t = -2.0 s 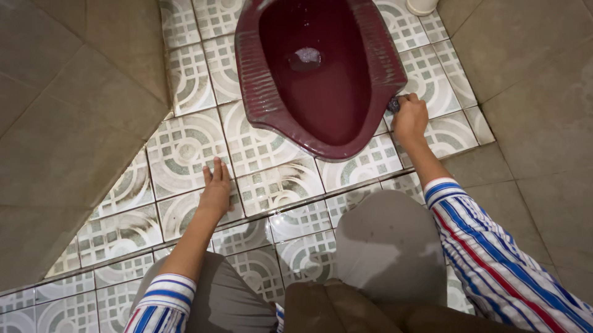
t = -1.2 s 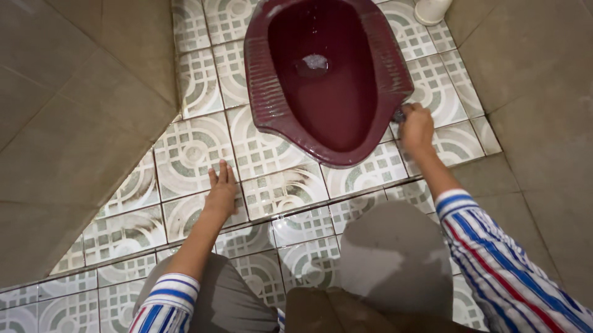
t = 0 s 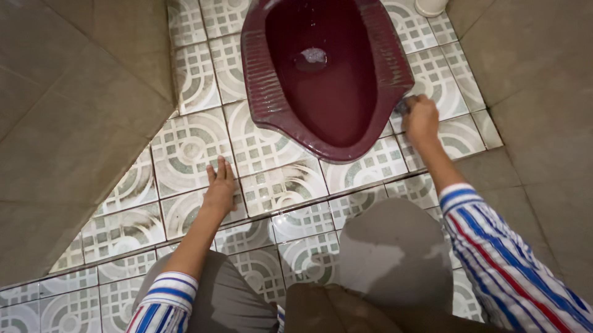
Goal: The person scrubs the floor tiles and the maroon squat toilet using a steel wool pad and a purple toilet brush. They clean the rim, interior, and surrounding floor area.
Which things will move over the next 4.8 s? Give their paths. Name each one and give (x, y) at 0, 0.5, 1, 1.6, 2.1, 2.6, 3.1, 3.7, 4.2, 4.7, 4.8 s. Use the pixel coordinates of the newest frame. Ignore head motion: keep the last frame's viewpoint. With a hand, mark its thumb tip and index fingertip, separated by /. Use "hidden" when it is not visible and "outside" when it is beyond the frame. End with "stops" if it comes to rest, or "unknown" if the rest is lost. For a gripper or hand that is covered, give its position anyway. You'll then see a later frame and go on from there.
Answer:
steel wool pad: (403, 106) (390, 122) (394, 123) (413, 98) (390, 134) (406, 105) (406, 104) (404, 105) (403, 105) (384, 140) (383, 138)
right hand: (408, 112)/(405, 103) (395, 130)/(393, 117) (396, 131)/(391, 119) (415, 105)/(414, 94) (397, 143)/(394, 129) (410, 111)/(408, 98) (410, 113)/(409, 99) (407, 113)/(406, 99) (407, 112)/(406, 99) (389, 148)/(386, 135) (388, 148)/(385, 135)

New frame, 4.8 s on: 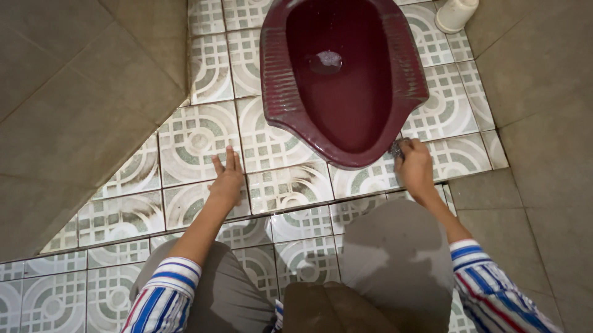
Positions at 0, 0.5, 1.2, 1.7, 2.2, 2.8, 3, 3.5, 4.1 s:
steel wool pad: (397, 149) (414, 121) (415, 85) (403, 96) (408, 96) (456, 89) (464, 86) (492, 111) (502, 91)
left hand: (237, 205)/(235, 153) (237, 205)/(235, 154) (239, 207)/(238, 155) (239, 208)/(239, 157) (240, 208)/(244, 156) (243, 209)/(248, 159) (243, 210)/(246, 161) (246, 213)/(248, 162) (246, 214)/(249, 163)
right hand: (400, 159)/(399, 146) (419, 130)/(416, 117) (426, 93)/(418, 77) (416, 105)/(409, 91) (424, 106)/(415, 91) (460, 88)/(458, 82) (472, 89)/(467, 81) (492, 123)/(492, 116) (486, 106)/(489, 104)

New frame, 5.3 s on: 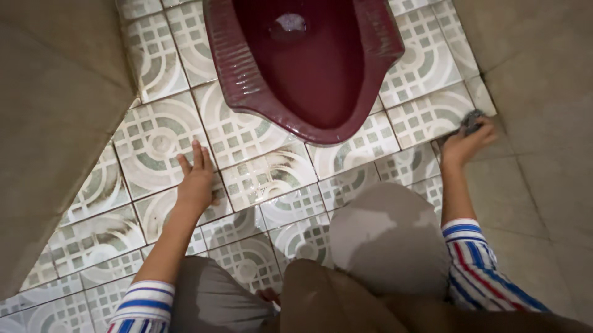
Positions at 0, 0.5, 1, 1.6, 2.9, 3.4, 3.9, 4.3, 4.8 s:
steel wool pad: (473, 122) (470, 136) (377, 168) (426, 130) (172, 89) (160, 41) outside outside outside
left hand: (210, 204)/(204, 149) (208, 203)/(201, 147) (206, 203)/(197, 146) (199, 192)/(194, 149) (164, 184)/(164, 150) (157, 153)/(131, 97) (154, 139)/(136, 83) (156, 135)/(137, 78) (152, 135)/(135, 78)
right hand: (464, 129)/(479, 119) (463, 132)/(481, 125) (418, 167)/(414, 158) (428, 144)/(431, 125) (187, 93)/(161, 79) (180, 50)/(153, 35) outside outside outside

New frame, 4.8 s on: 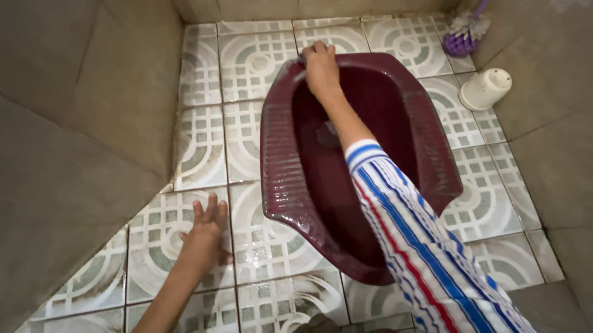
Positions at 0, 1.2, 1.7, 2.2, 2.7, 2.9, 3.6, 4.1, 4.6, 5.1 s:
steel wool pad: (307, 56) (453, 138) (398, 8) (279, 45) (402, 37) (379, 26) (408, 26) (235, 48) (380, 21) (225, 35)
left hand: (226, 265)/(223, 201) (234, 275)/(223, 213) (237, 265)/(227, 202) (241, 268)/(230, 204) (245, 168)/(236, 124) (245, 163)/(232, 113) (245, 165)/(233, 115) (240, 165)/(227, 114) (240, 164)/(227, 113) (237, 160)/(228, 111)
right hand: (316, 58)/(310, 52) (458, 140)/(456, 127) (399, 18)/outside (287, 46)/(282, 45) (400, 39)/(403, 32) (376, 29)/(374, 23) (403, 25)/(402, 19) (248, 51)/(234, 46) (376, 21)/(373, 12) (236, 44)/(226, 32)

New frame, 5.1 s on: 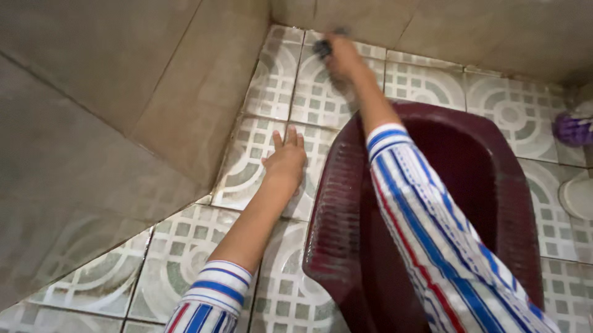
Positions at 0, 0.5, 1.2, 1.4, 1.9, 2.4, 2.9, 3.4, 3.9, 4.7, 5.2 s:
steel wool pad: (323, 47) (409, 84) (487, 112) (384, 89) (519, 142) (554, 204) (558, 227) (524, 199) (484, 168) (433, 89) (387, 64)
left hand: (289, 188)/(300, 133) (289, 194)/(304, 134) (292, 193)/(308, 134) (292, 192)/(308, 132) (288, 194)/(305, 132) (292, 191)/(308, 130) (292, 195)/(309, 135) (276, 179)/(298, 137) (277, 180)/(289, 133) (289, 169)/(306, 122) (291, 172)/(308, 121)
right hand: (331, 60)/(326, 44) (407, 95)/(408, 76) (481, 112)/(487, 114) (388, 97)/(383, 90) (517, 142)/(517, 134) (557, 211)/(549, 197) (558, 234)/(552, 213) (526, 211)/(521, 202) (492, 161)/(489, 153) (441, 81)/(440, 84) (388, 72)/(390, 72)

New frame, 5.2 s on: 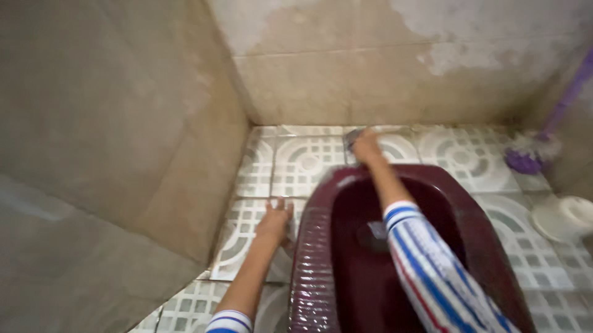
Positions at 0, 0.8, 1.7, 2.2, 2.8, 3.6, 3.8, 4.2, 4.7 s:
steel wool pad: (354, 141) (441, 148) (535, 252) outside outside outside hidden hidden hidden
left hand: (285, 249)/(292, 202) (287, 252)/(293, 203) (289, 243)/(292, 218) (265, 294)/(276, 242) outside/(223, 274) outside/(134, 261) outside/(79, 250) outside/(85, 254) (195, 286)/(241, 198)
right hand: (356, 146)/(359, 145) (445, 159)/(442, 146) (551, 257)/(552, 253) outside outside outside unknown

